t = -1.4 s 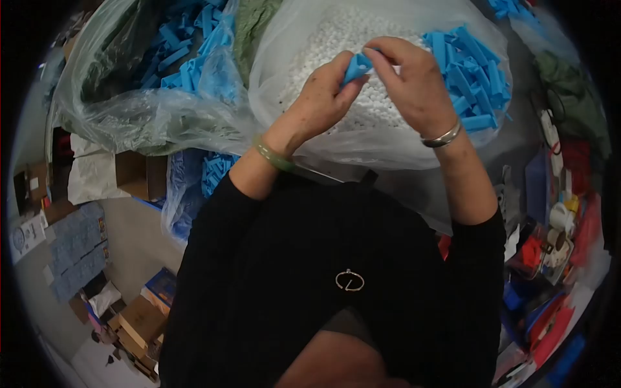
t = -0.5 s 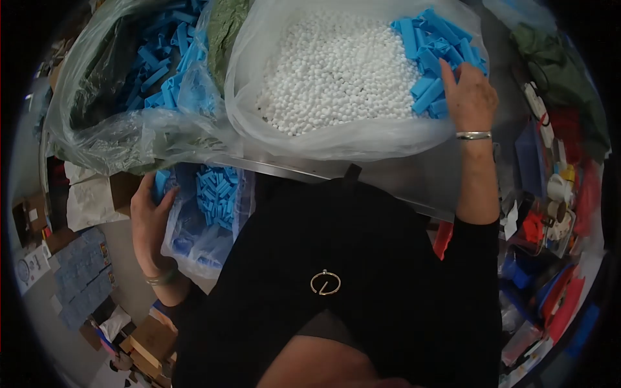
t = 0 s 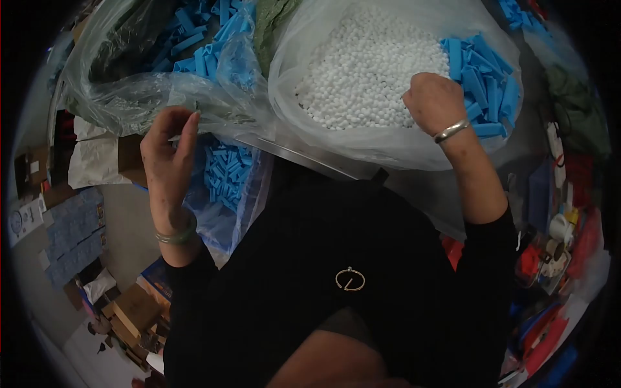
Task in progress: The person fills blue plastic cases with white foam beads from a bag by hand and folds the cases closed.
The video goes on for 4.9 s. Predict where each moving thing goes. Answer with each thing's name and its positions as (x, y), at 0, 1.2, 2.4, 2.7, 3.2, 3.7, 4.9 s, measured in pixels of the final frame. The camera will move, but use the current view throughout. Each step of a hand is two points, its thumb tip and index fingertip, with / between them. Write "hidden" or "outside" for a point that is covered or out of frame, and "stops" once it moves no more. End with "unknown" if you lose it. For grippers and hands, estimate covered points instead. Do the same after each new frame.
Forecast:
blue plastic case: hidden hidden (375, 57) (377, 57) (378, 65) (360, 81) hidden
left hand: (195, 117)/(192, 116) (345, 79)/(337, 42) (368, 64)/(374, 52) (379, 69)/(383, 55) (386, 80)/(387, 71) (367, 94)/(378, 69) (251, 104)/(248, 97)
right hand: (412, 88)/(419, 92) (396, 49)/(406, 54) (422, 42)/(418, 37) (411, 53)/(400, 45) (404, 59)/(386, 43) (374, 103)/(377, 55) (420, 36)/(423, 37)

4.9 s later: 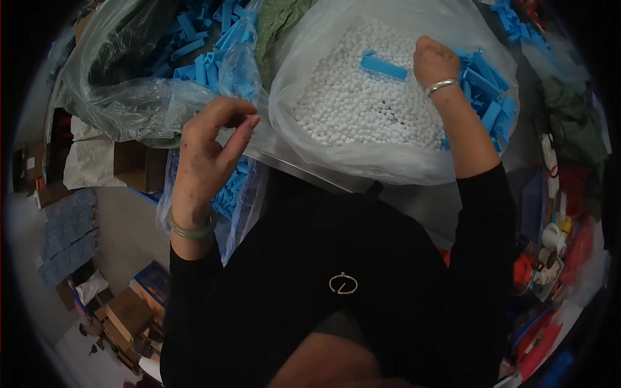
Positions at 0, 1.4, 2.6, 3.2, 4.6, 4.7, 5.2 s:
blue plastic case: (383, 67) (383, 67) hidden (376, 75) (367, 103) (361, 101) (199, 184)
left hand: (254, 120)/(251, 113) (321, 119)/(313, 106) (194, 120)/(196, 110) (376, 91)/(377, 59) (365, 114)/(363, 100) (361, 111)/(361, 97) (178, 175)/(169, 163)
right hand: (420, 51)/(422, 53) (333, 123)/(326, 86) (349, 46)/(352, 48) (388, 67)/(395, 82) (376, 122)/(377, 86) (369, 122)/(372, 84) (453, 72)/(459, 69)

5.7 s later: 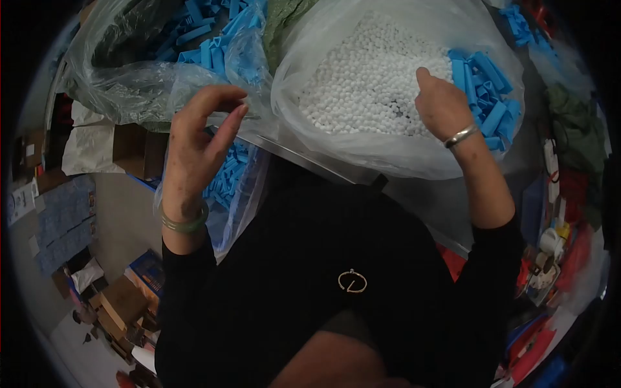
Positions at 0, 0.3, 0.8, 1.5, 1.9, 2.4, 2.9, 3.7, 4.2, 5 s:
blue plastic case: hidden hidden (373, 64) (371, 84) (318, 89) hidden hidden hidden hidden hidden
blue plastic case: hidden hidden hidden hidden hidden hidden hidden (442, 61) (399, 95) (385, 84)
left hand: (242, 111)/(241, 95) (239, 107)/(239, 96) (365, 82)/(361, 58) (376, 95)/(377, 79) (333, 105)/(327, 95) (187, 144)/(181, 142) (234, 103)/(231, 102) (377, 105)/(368, 97) (391, 119)/(395, 101) (303, 63)/(295, 48)
right hand: (425, 88)/(424, 80) (370, 60)/(375, 53) (386, 45)/(377, 44) (380, 102)/(386, 64) (394, 102)/(397, 70) (461, 88)/(471, 88) (449, 58)/(459, 60) (435, 65)/(445, 60) (425, 77)/(411, 83) (344, 45)/(346, 56)

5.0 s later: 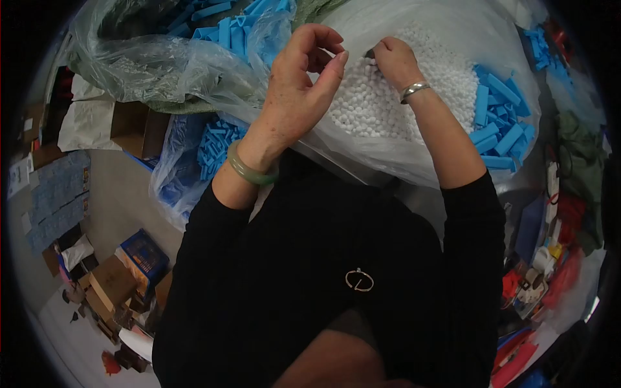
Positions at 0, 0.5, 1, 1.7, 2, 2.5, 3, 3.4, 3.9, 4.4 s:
blue plastic case: (422, 95) (414, 87) (429, 83) (421, 79) (414, 78) (413, 76) (417, 97) (334, 102) hidden hidden
left hand: (344, 59)/(337, 42) (416, 104)/(418, 80) (430, 103)/(430, 89) (412, 89)/(425, 78) (406, 87)/(416, 76) (408, 86)/(412, 74) (419, 109)/(429, 94) (348, 122)/(342, 101) (222, 122)/(216, 106) (260, 96)/(259, 79)
right hand: (375, 43)/(374, 55) (439, 74)/(432, 91) (458, 79)/(446, 78) (454, 96)/(448, 89) (452, 95)/(448, 88) (456, 94)/(451, 83) (424, 122)/(442, 85) (407, 124)/(413, 86) (471, 78)/(473, 77) (393, 50)/(392, 43)

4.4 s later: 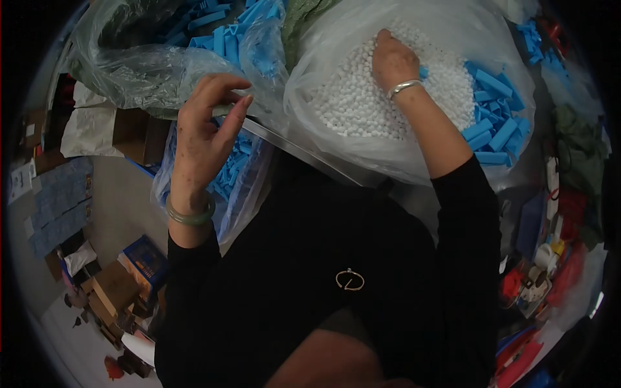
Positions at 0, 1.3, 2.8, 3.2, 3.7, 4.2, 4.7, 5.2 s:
blue plastic case: (423, 72) (384, 54) (411, 79) (405, 73) (414, 86) (401, 102) (195, 155) hidden
left hand: (249, 100)/(248, 84) (369, 80)/(371, 41) (402, 87)/(416, 75) (395, 79)/(409, 68) (419, 106)/(425, 92) (406, 111)/(421, 94) (195, 151)/(187, 135) (245, 106)/(241, 95)
right hand: (383, 51)/(382, 45) (390, 50)/(387, 41) (449, 77)/(437, 69) (444, 83)/(433, 73) (437, 94)/(426, 70) (413, 127)/(427, 84) (476, 110)/(484, 113) (410, 77)/(411, 77)

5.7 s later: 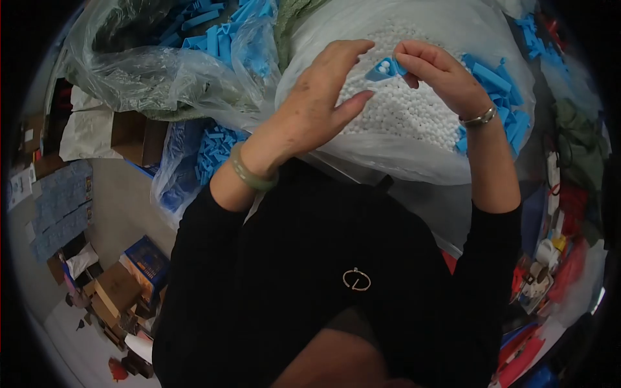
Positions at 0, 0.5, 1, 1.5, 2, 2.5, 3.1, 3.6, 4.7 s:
blue plastic case: (383, 70) (397, 74) (268, 102) hidden hidden hidden hidden hidden hidden
blue plastic case: hidden hidden hidden hidden (430, 93) (428, 79) hidden hidden (414, 76)
clear plastic bag of white foam beads: (398, 87) (398, 87) (398, 87) (398, 87) (394, 88) (410, 80) (401, 82) (406, 86) (416, 92)
left hand: (373, 88)/(375, 64) (399, 89)/(398, 79) (283, 116)/(277, 93) (227, 109)/(218, 107) (305, 105)/(297, 119) (340, 56)/(343, 85) (330, 80)/(331, 101) (335, 80)/(331, 101) (416, 90)/(413, 78)
right hand: (397, 58)/(397, 74) (407, 96)/(410, 65) (457, 96)/(464, 79) (513, 104)/(511, 92) (438, 67)/(430, 63) (427, 68)/(433, 64) (405, 61)/(409, 58) (378, 43)/(379, 36) (451, 69)/(439, 61)

